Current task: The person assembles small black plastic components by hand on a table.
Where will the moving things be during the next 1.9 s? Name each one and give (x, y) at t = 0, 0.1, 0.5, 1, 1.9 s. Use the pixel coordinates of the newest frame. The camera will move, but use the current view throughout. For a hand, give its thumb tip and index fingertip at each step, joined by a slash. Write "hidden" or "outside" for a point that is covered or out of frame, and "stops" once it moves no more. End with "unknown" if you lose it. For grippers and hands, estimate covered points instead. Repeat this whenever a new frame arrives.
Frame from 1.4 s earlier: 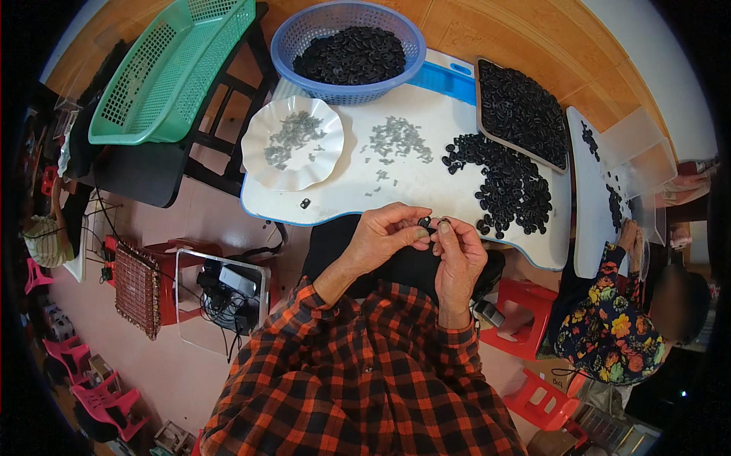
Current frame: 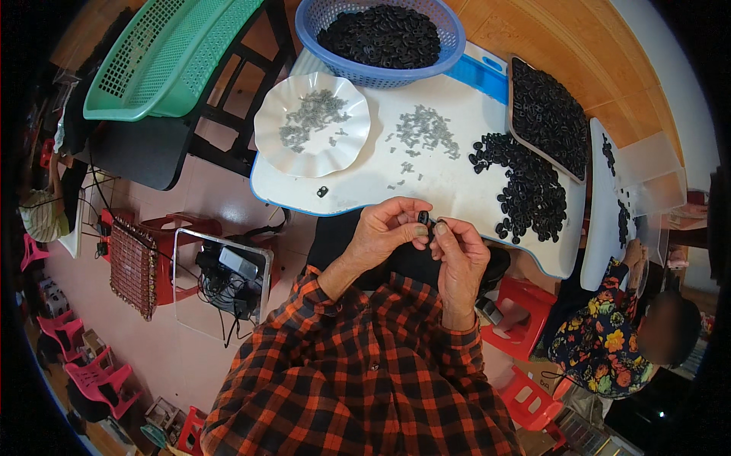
left hand: (421, 229)/(428, 208) (420, 227)/(428, 208) (420, 230)/(428, 210) (421, 233)/(427, 216) (422, 239)/(430, 222)

